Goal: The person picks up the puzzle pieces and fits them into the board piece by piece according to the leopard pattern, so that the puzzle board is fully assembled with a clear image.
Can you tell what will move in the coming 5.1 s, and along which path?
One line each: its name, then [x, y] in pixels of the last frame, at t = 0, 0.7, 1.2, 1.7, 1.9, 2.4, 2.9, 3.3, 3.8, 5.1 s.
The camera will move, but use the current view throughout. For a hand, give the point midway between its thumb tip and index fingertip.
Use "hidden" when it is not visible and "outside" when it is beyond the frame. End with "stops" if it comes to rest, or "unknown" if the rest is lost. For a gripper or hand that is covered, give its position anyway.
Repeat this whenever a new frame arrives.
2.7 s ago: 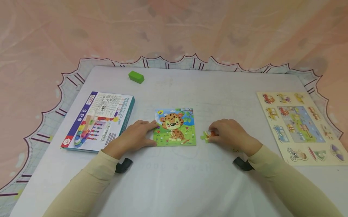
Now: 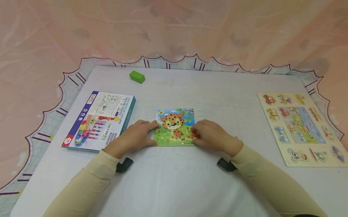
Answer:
green and orange leopard-body puzzle piece: [190, 135] [177, 135] stops
right hand: [189, 137] [178, 136] [175, 137] [175, 137] [174, 137] [174, 138] [186, 132] [205, 132] [226, 141] [229, 144]

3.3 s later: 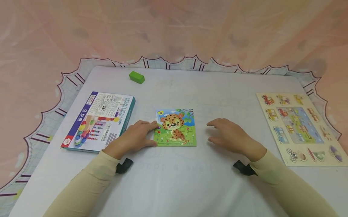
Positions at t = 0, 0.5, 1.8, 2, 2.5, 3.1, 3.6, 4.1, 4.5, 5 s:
green corner puzzle piece: [238, 143] [238, 143] [237, 143] [237, 142] [228, 138] [207, 135] [197, 136] [195, 135] stops
right hand: [205, 133] [225, 141] [228, 144] [228, 143] [221, 138] [200, 135] [191, 136] [187, 136] stops

